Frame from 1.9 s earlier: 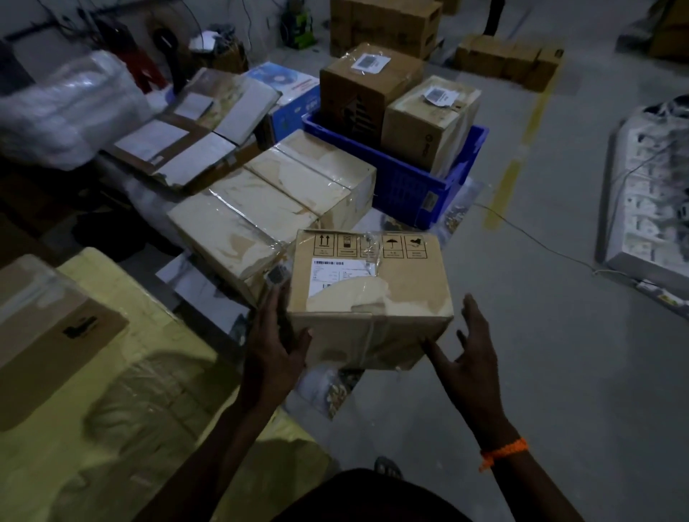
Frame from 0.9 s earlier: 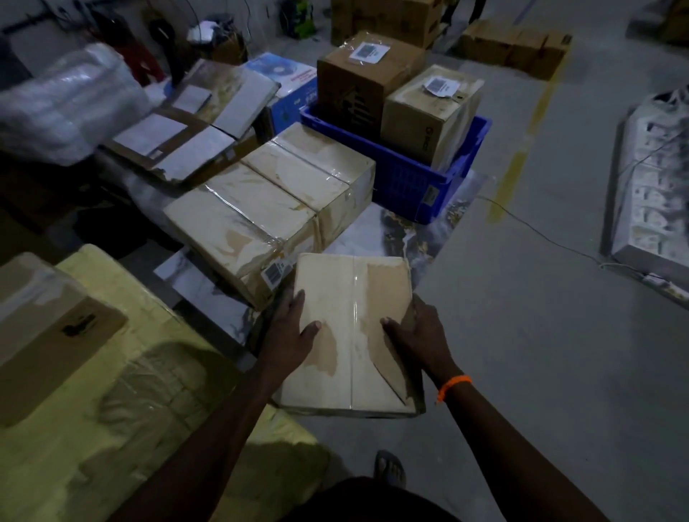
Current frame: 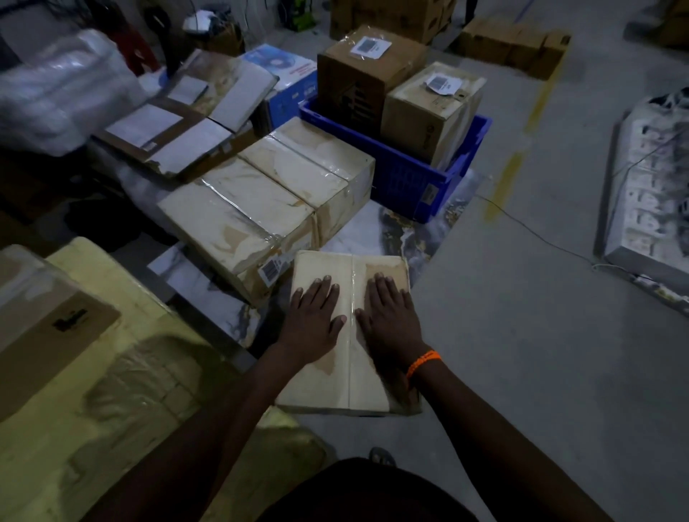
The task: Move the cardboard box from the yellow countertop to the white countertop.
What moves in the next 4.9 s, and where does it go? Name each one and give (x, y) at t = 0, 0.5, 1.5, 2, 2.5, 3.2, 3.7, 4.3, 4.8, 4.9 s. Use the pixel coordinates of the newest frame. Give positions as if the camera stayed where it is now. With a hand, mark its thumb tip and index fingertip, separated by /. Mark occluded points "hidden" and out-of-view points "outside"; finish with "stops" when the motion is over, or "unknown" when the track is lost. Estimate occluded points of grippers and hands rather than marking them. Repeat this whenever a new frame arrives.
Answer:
taped PICO cardboard box with barcode label: (351, 332) (351, 329) (361, 323) (359, 269) (361, 265) (362, 273) (363, 273) (338, 341) stops
left hand: (343, 316)/(334, 288) (334, 391)/(326, 347) (304, 279)/(279, 248) (344, 249)/(341, 223) (352, 277)/(344, 241) (326, 296)/(332, 266) (316, 318)/(307, 278) (294, 332)/(280, 301) (326, 312)/(314, 280) (326, 316)/(314, 284)
right hand: (360, 308)/(375, 281) (362, 382)/(373, 346) (410, 298)/(441, 262) (389, 243)/(408, 228) (365, 273)/(387, 236) (400, 318)/(403, 272) (394, 335)/(415, 296) (376, 327)/(390, 299) (345, 306)/(365, 274) (346, 309)/(365, 279)

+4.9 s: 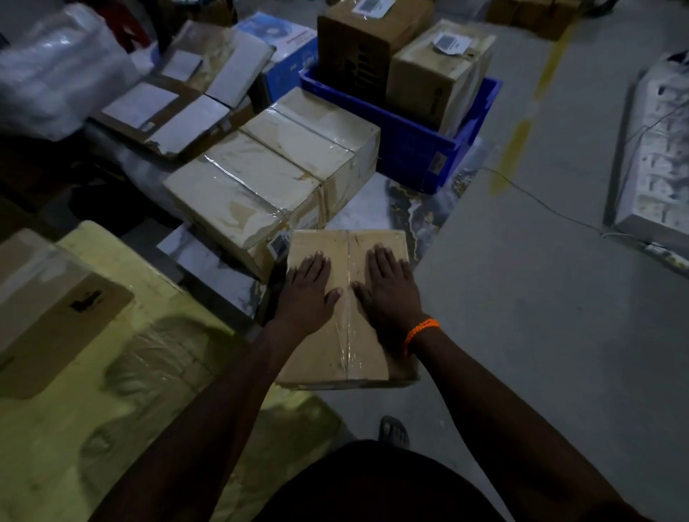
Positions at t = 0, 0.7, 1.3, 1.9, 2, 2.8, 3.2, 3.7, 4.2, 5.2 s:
taped PICO cardboard box with barcode label: (348, 308) (348, 308) (348, 308) (353, 305) (354, 306) (322, 265) (313, 273) (341, 277) (349, 269) (344, 280)
left hand: (338, 288)/(324, 258) (335, 367)/(328, 329) (331, 378)/(315, 331) (304, 333)/(279, 300) (293, 311)/(275, 283) (241, 284)/(224, 267) (240, 292)/(245, 284) (307, 286)/(288, 249) (338, 283)/(327, 255) (319, 282)/(252, 258)
right hand: (357, 281)/(375, 251) (364, 357)/(372, 324) (382, 381)/(400, 326) (409, 330)/(414, 306) (415, 309)/(424, 279) (338, 280)/(334, 256) (369, 248)/(383, 240) (379, 266)/(390, 243) (347, 276)/(348, 241) (390, 237)/(401, 221)

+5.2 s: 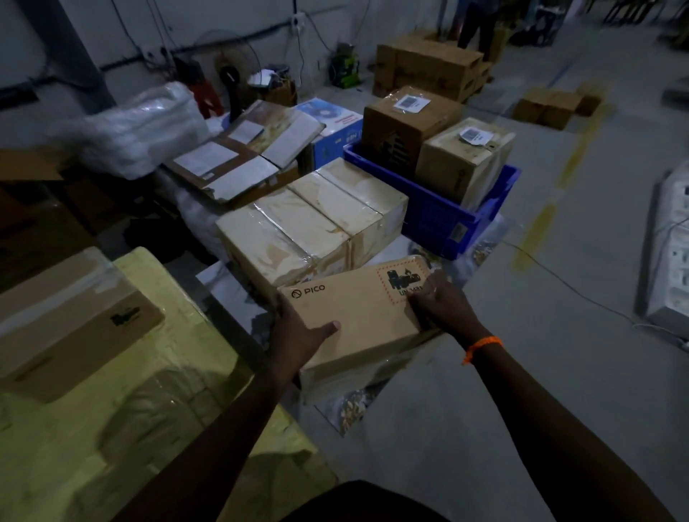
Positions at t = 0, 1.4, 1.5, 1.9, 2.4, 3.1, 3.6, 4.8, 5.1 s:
taped PICO cardboard box with barcode label: (361, 325) (369, 367) (373, 355) (383, 320) (372, 324) (376, 321) (375, 320) (289, 247) (253, 211)
left hand: (338, 322)/(281, 293) (311, 342)/(304, 328) (314, 332)/(301, 318) (295, 307)/(304, 314) (341, 321)/(332, 293) (361, 339)/(345, 312) (343, 368)/(330, 321) (245, 210)/(236, 183) (236, 178)/(229, 152)
right hand: (407, 290)/(418, 278) (433, 334)/(433, 335) (440, 324)/(441, 327) (474, 319)/(463, 326) (406, 325)/(420, 300) (380, 329)/(389, 300) (407, 355)/(418, 318) (365, 265)/(385, 248) (299, 220)/(324, 203)

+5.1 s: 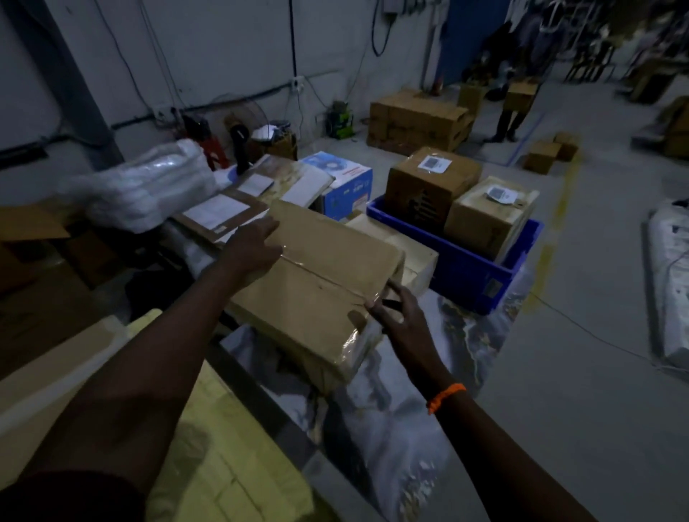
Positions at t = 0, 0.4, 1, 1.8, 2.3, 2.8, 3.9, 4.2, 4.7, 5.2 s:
taped PICO cardboard box with barcode label: (314, 288) (315, 294) (319, 283) (375, 235) (372, 237) (371, 222) stops
PICO cardboard box with pale tape strip: (48, 393) (48, 393) (48, 393) (48, 393) (48, 393) (48, 393) (166, 435) (238, 485) (415, 469) (428, 444)
left hand: (284, 249)/(275, 222) (282, 255)/(276, 251) (329, 339)/(268, 302) (405, 263)/(371, 237) (399, 273)/(372, 246) (197, 389)/(195, 374) outside outside (336, 491)/(319, 461) (367, 518)/(358, 517)
right hand: (367, 299)/(385, 277) (338, 317)/(375, 290) (365, 272)/(379, 268) (435, 213)/(438, 216) (430, 236)/(436, 234) (218, 387)/(229, 393) (177, 402)/(202, 404) (283, 446)/(291, 455) (551, 467)/(551, 462) (536, 496)/(548, 477)

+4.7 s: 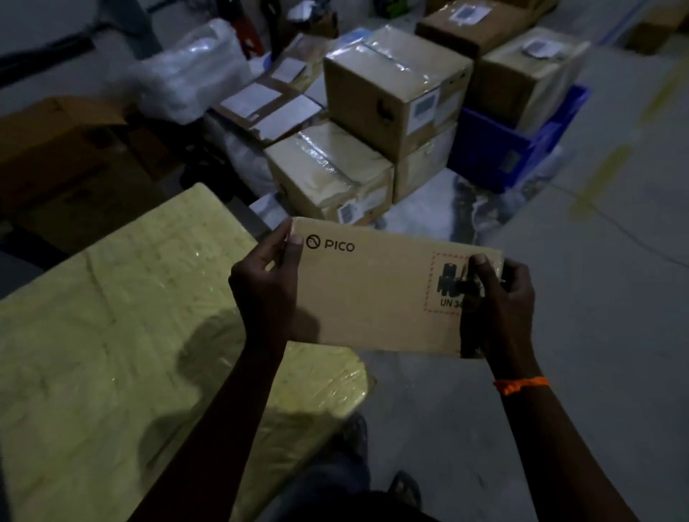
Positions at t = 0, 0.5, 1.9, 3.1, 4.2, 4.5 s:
PICO cardboard box with pale tape strip: (390, 288) (413, 285) (413, 271) (419, 255) (408, 286) (412, 279)
left hand: (291, 234)/(284, 221) (336, 295)/(332, 297) (321, 234)/(334, 253) (334, 220)/(339, 235) (323, 219)/(340, 233) (328, 213)/(340, 225)
right hand: (480, 260)/(486, 263) (480, 304)/(496, 293) (515, 252)/(502, 254) (515, 234)/(504, 250) (464, 236)/(459, 250) (479, 231)/(476, 238)

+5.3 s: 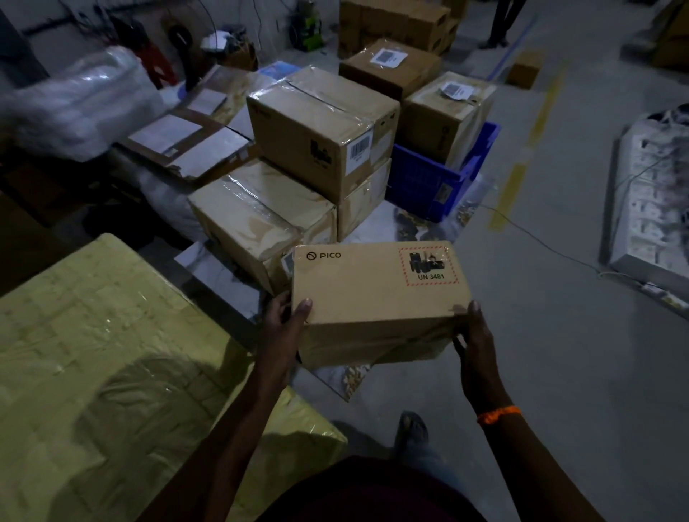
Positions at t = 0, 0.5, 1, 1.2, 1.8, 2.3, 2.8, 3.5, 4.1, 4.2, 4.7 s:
PICO cardboard box with pale tape strip: (379, 301) (346, 279) (361, 280) (359, 279) (381, 299) (390, 277) (384, 315) (380, 328) (379, 305) stops
left hand: (308, 299)/(299, 291) (264, 320)/(257, 306) (284, 308)/(291, 290) (301, 279)/(305, 264) (315, 289)/(310, 264) (322, 285)/(323, 238) (310, 317)/(313, 308) (323, 344)/(316, 336) (342, 296)/(333, 264) (360, 283)/(353, 260) (365, 279)/(357, 259)
right hand: (476, 298)/(458, 295) (422, 251)/(409, 242) (437, 252)/(444, 281) (438, 267)/(436, 280) (441, 274)/(444, 270) (448, 271)/(451, 256) (467, 361)/(453, 343) (447, 344)/(440, 343) (412, 298)/(433, 274) (393, 280)/(409, 256) (386, 273)/(403, 251)

